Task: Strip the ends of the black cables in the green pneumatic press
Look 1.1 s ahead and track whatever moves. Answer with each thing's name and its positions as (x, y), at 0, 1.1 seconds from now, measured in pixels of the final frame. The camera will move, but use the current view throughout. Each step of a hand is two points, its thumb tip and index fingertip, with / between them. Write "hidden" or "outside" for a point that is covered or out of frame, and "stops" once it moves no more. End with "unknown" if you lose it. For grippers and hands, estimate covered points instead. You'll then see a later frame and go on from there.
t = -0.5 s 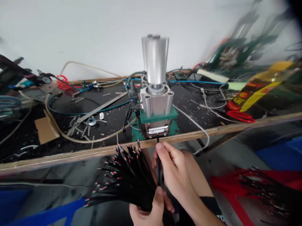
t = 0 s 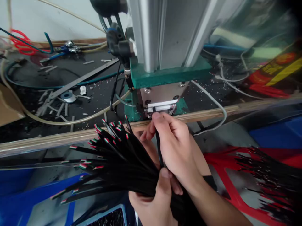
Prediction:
bundle of black cables: (130, 168) (130, 162)
left hand: (165, 161)/(164, 177) (162, 161)/(160, 171)

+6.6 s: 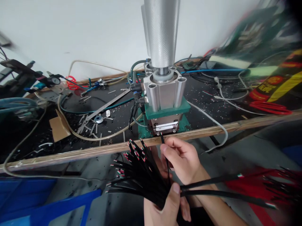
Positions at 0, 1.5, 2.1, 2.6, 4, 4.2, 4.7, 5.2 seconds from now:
bundle of black cables: (149, 179) (151, 169) (151, 172) (155, 176) (150, 166) (150, 166) (149, 169) (149, 172)
left hand: (174, 179)/(172, 181) (173, 169)/(171, 169) (173, 174)/(177, 190) (180, 180)/(176, 174) (174, 165)/(171, 167) (174, 166)/(170, 167) (173, 167)/(169, 175) (170, 173)/(179, 187)
right hand: (158, 143)/(166, 158) (160, 129)/(163, 146) (173, 150)/(174, 172) (164, 137)/(168, 155) (160, 128)/(162, 144) (160, 129)/(161, 144) (162, 135)/(161, 153) (179, 156)/(176, 183)

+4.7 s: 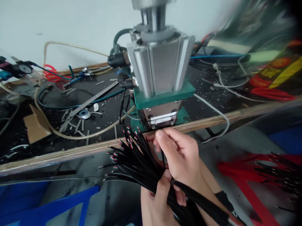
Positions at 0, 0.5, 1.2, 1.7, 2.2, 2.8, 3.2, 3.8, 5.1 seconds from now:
bundle of black cables: (144, 168) (143, 172) (143, 176) (145, 163) (143, 165) (143, 165) (144, 165) (145, 175) (149, 171)
left hand: (171, 165)/(166, 173) (168, 173)/(178, 185) (174, 176)/(178, 187) (170, 164)/(163, 156) (167, 165)/(169, 177) (167, 165)/(173, 186) (169, 162)/(171, 181) (169, 172)/(175, 169) (171, 167)/(171, 167)
right hand: (157, 129)/(157, 150) (180, 155)/(176, 187) (152, 137)/(164, 160) (153, 124)/(162, 144) (155, 124)/(159, 144) (154, 123)/(160, 144) (152, 126)/(159, 148) (168, 151)/(171, 174) (155, 123)/(159, 144)

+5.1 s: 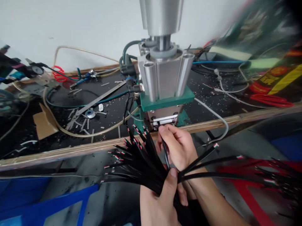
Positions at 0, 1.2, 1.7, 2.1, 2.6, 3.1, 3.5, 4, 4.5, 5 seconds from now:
left hand: (171, 166)/(171, 167) (176, 166)/(175, 179) (172, 165)/(174, 175) (172, 166)/(174, 177) (174, 166)/(174, 171) (174, 173)/(175, 179) (175, 171)/(179, 179) (171, 165)/(176, 173) (171, 164)/(176, 173) (171, 164)/(174, 174)
right hand: (157, 124)/(161, 144) (157, 122)/(161, 143) (157, 122)/(160, 144) (156, 123)/(160, 143) (157, 123)/(162, 143) (163, 134)/(165, 156) (162, 128)/(164, 149) (158, 123)/(162, 143) (153, 123)/(161, 143) (155, 123)/(160, 143)

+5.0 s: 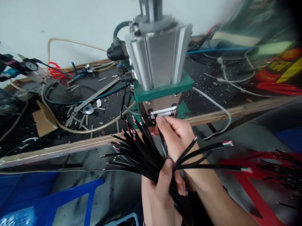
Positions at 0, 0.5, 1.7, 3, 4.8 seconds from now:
bundle of black cables: (147, 160) (149, 166) hidden (151, 170) hidden
left hand: (170, 157)/(173, 168) (172, 165)/(177, 172) unknown
right hand: (153, 116)/(158, 136) (171, 130)/(173, 155) (162, 127)/(169, 145) (154, 116)/(160, 136) (157, 133)/(167, 147)

